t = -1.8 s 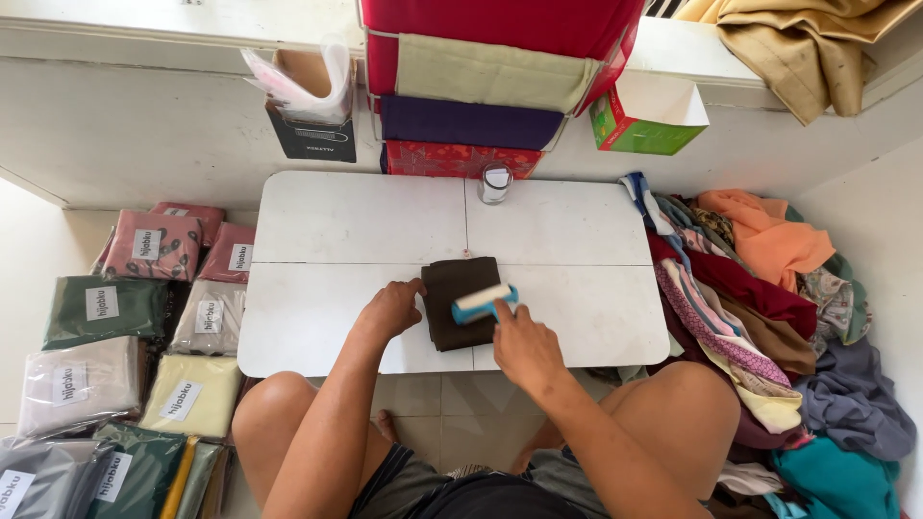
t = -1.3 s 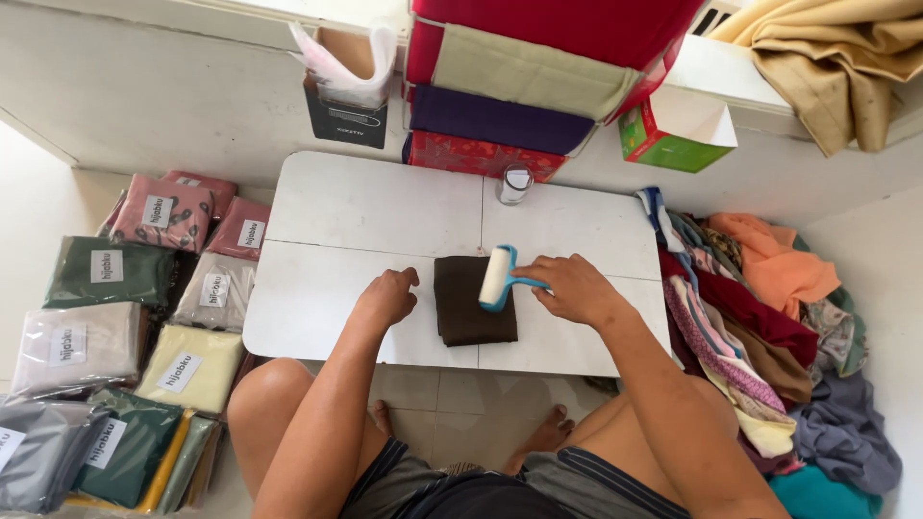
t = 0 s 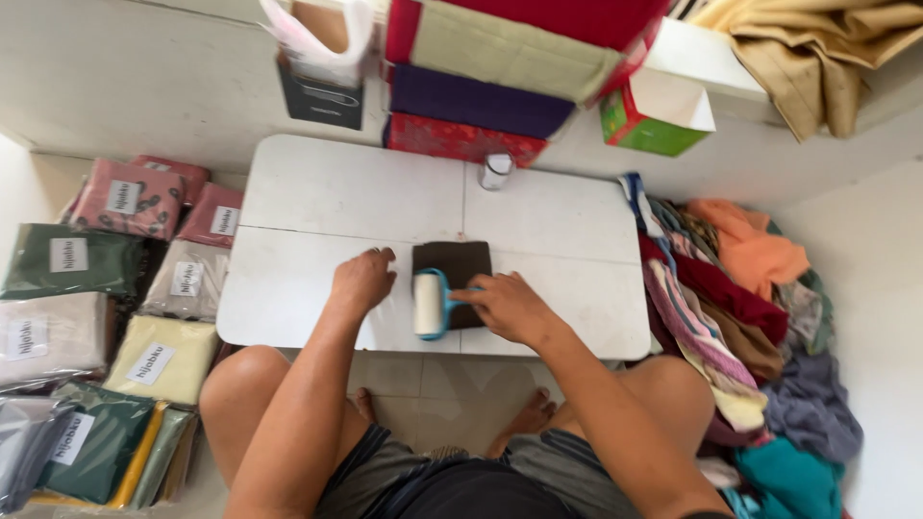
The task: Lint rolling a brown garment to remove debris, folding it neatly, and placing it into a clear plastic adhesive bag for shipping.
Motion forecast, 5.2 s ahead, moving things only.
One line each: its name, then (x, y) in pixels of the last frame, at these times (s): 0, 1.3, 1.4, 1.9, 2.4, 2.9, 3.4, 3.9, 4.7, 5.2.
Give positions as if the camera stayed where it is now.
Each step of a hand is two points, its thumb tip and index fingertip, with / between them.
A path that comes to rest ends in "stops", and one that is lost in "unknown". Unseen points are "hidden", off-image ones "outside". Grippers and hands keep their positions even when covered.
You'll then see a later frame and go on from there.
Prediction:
blue lint roller: (438, 303) (431, 252) (443, 250) (505, 337) (694, 100) (679, 124) (679, 124) (679, 124) (679, 124) (711, 98)
left hand: (390, 273)/(389, 260) (390, 264)/(394, 248) (387, 261)/(391, 241) (417, 265)/(416, 237) (443, 288)/(439, 232) (453, 291)/(449, 257) (453, 286)/(458, 258) (451, 319)/(449, 296) (444, 298)/(440, 252) (448, 300)/(438, 247)
right hand: (475, 306)/(448, 298) (446, 291)/(441, 261) (457, 283)/(457, 256) (528, 353)/(524, 324) (703, 121)/(720, 98) (537, 208)/(551, 161) (487, 283)/(482, 264) (502, 298)/(493, 290) (616, 139)/(635, 122) (699, 142)/(720, 113)

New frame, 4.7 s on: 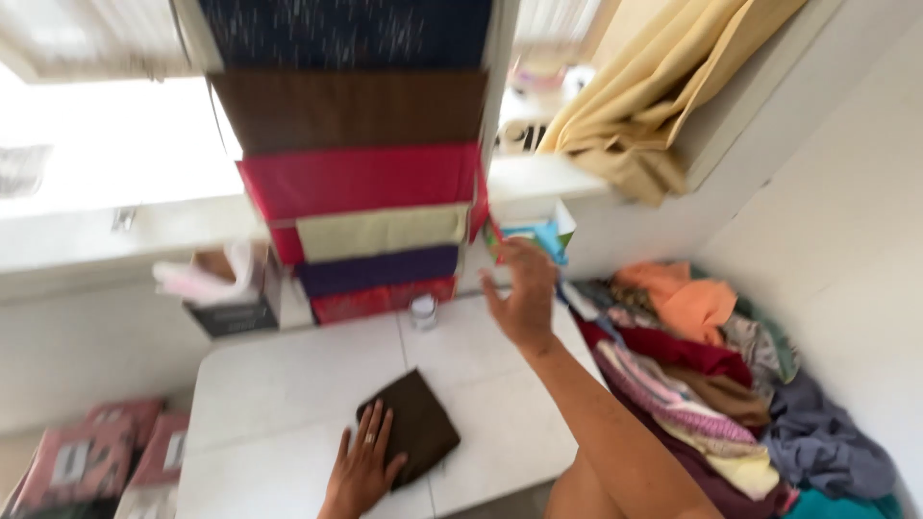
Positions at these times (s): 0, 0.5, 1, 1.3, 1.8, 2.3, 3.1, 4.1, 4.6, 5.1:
folded dark brown garment: (411, 425) (411, 425) (411, 425) (411, 425) (411, 425) (411, 425) (411, 425) (411, 425) (411, 425) (432, 422)
blue lint roller: (541, 238) (543, 221) (424, 392) (430, 399) (419, 382) (447, 422) (382, 445) (442, 415) (464, 344) (540, 236)
left hand: (407, 454)/(390, 409) (414, 454)/(387, 404) (415, 464)/(383, 410) (415, 465)/(382, 411) (416, 463)/(383, 408) (406, 465)/(380, 413) (345, 436)/(346, 399) (386, 439)/(377, 420) (388, 444)/(358, 413) (408, 431)/(389, 394)
right hand: (482, 275)/(492, 257) (552, 254)/(558, 227) (442, 405)/(439, 386) (451, 409)/(448, 394) (444, 399)/(439, 381) (472, 426)/(456, 408) (410, 433)/(393, 420) (457, 426)/(461, 409) (496, 357)/(496, 334) (541, 232)/(555, 225)

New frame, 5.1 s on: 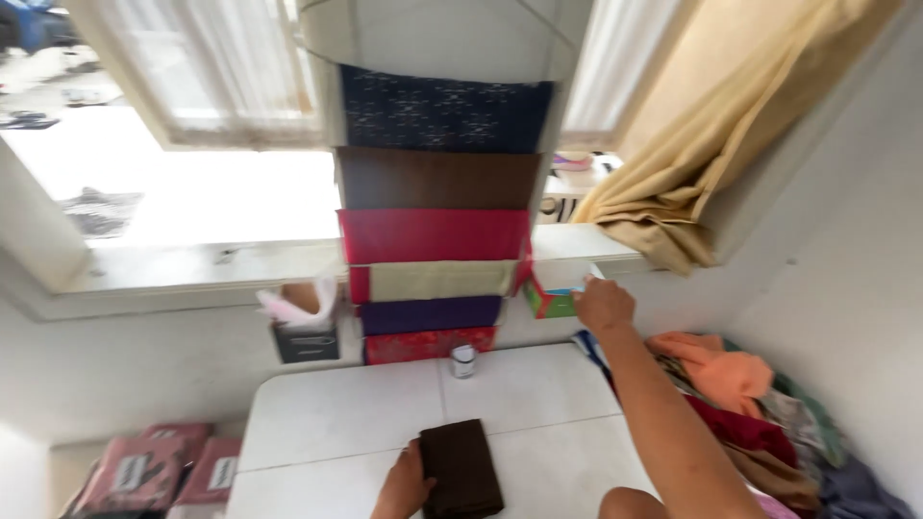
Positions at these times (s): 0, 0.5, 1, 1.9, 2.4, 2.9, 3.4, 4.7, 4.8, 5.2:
folded dark brown garment: (460, 470) (458, 476) (458, 476) (458, 476) (458, 476) (458, 476) (458, 476) (497, 435) (511, 413) (529, 404)
clear plastic adhesive bag: hidden hidden hidden (482, 419) (465, 481) (465, 470) (405, 462) (384, 503) (404, 495) (468, 493)
left hand: (435, 478)/(419, 439) (382, 368)/(364, 359) (325, 296)/(311, 302) (391, 373)/(398, 344) (405, 436)/(408, 450) (388, 451)/(388, 446) (405, 457)/(394, 439) (407, 489)/(395, 477) (430, 494)/(415, 475) (490, 498)/(481, 470)
right hand: (573, 289)/(585, 284) (469, 494)/(455, 460) (472, 475)/(461, 442) (497, 406)/(451, 426) (472, 460)/(458, 403) (482, 444)/(478, 436) (434, 447)/(438, 428) (496, 443)/(501, 420) (509, 426)/(511, 399) (543, 414)/(538, 392)

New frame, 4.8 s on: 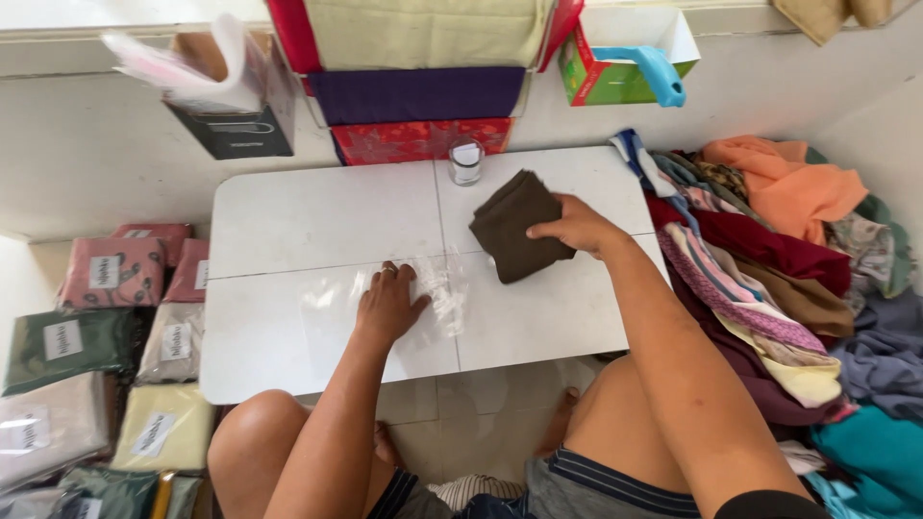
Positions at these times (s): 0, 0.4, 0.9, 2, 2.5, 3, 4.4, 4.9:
folded dark brown garment: (522, 226) (548, 217) (517, 245) (491, 311) (508, 263) (494, 324) (492, 289) (527, 252)
clear plastic adhesive bag: (389, 310) (462, 312) stops
left hand: (425, 303)/(410, 283) (490, 310)/(482, 282) (498, 259)/(494, 233) (481, 289)/(488, 275) (496, 303)/(500, 271) (474, 319)/(481, 288) (458, 281)/(478, 261) (462, 240)/(460, 235)
right hand: (518, 240)/(524, 209) (563, 229)/(562, 202) (544, 249)/(534, 223) (510, 324)/(489, 277) (548, 264)/(528, 229) (515, 331)/(493, 287) (525, 295)/(508, 251) (521, 268)/(513, 236)

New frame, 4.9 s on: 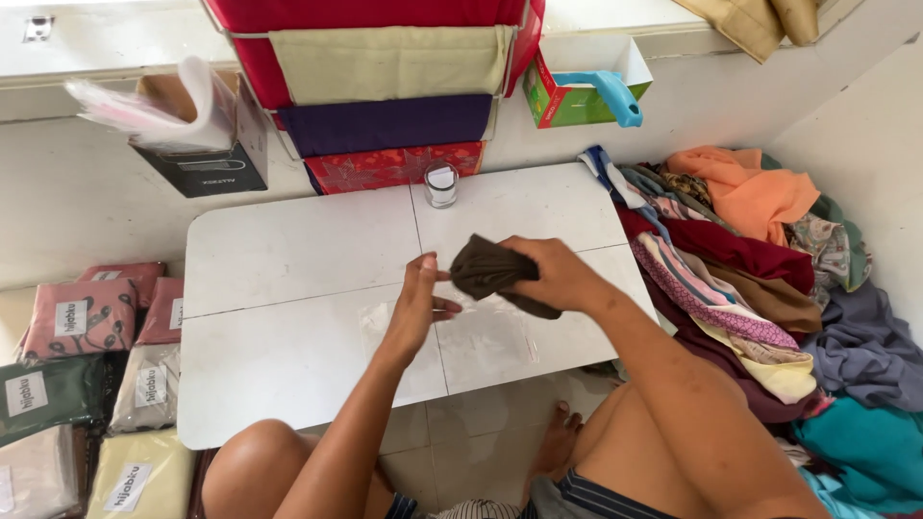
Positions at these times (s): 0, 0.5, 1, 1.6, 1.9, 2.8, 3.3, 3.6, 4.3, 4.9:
folded dark brown garment: (503, 274) (551, 314) (557, 317) (552, 315) (537, 324) (509, 303) (474, 275) (445, 298) (454, 297) (438, 282)
clear plastic adhesive bag: (450, 332) (450, 322) (455, 332) (474, 325) (478, 315) (458, 306) (397, 260) (337, 316) (346, 287) (358, 273)
left hand: (440, 266)/(438, 261) (465, 327)/(471, 309) (469, 318)/(469, 314) (471, 301)/(472, 297) (478, 303)/(480, 300) (481, 293)/(482, 277) (366, 314)/(383, 273) (367, 299)/(437, 273) (361, 290)/(434, 267) (375, 274)/(420, 260)
right hand: (499, 290)/(490, 259) (540, 323)/(538, 302) (542, 315)/(547, 296) (536, 320)/(536, 296) (542, 328)/(523, 309) (516, 315)/(496, 269) (473, 293)/(474, 243) (448, 328)/(434, 252) (474, 280)/(472, 234) (460, 279)/(468, 270)

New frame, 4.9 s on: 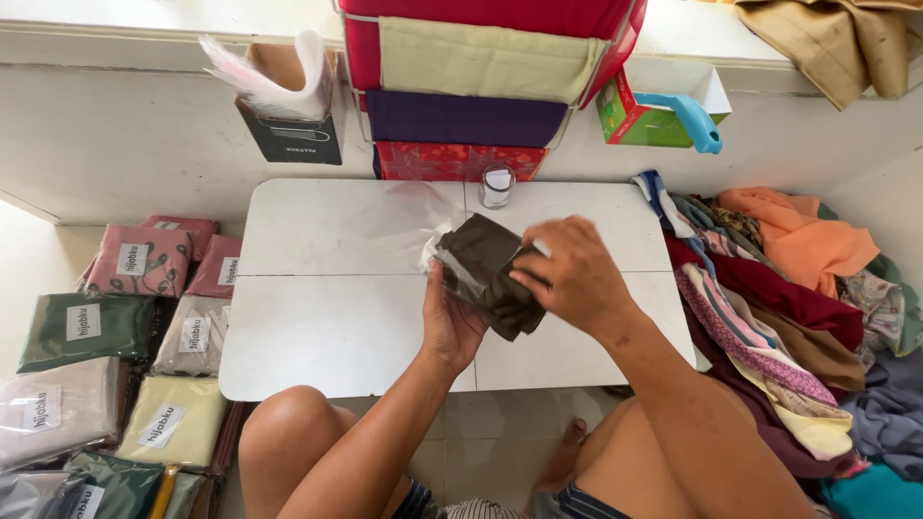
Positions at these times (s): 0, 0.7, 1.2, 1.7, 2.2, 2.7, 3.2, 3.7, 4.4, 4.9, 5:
folded dark brown garment: (490, 275) (487, 265) (486, 291) (485, 294) (486, 289) (477, 285) (480, 264) (473, 270) (535, 304) (472, 286) (466, 283)
clear plastic adhesive bag: (450, 245) (455, 239) (472, 258) (469, 261) (475, 256) (467, 253) (461, 234) (460, 245) (522, 282) (448, 262) (443, 258)
left hand: (431, 259)/(471, 252) (454, 270)/(468, 249) (432, 272)/(497, 269) (436, 265)/(506, 253) (446, 288)/(483, 258) (426, 263)/(493, 255) (427, 246)/(492, 253) (416, 252)/(488, 240) (496, 295)/(477, 245) (375, 255)/(454, 232) (375, 259)/(458, 227)
right hand: (514, 275)/(523, 268) (517, 287)/(499, 265) (495, 318)/(477, 261) (484, 313)/(456, 258) (453, 324)/(451, 252) (456, 373)/(469, 257) (486, 313)/(474, 276) (490, 332)/(486, 281) (559, 297)/(541, 297) (519, 343)/(496, 302) (505, 340)/(500, 299)

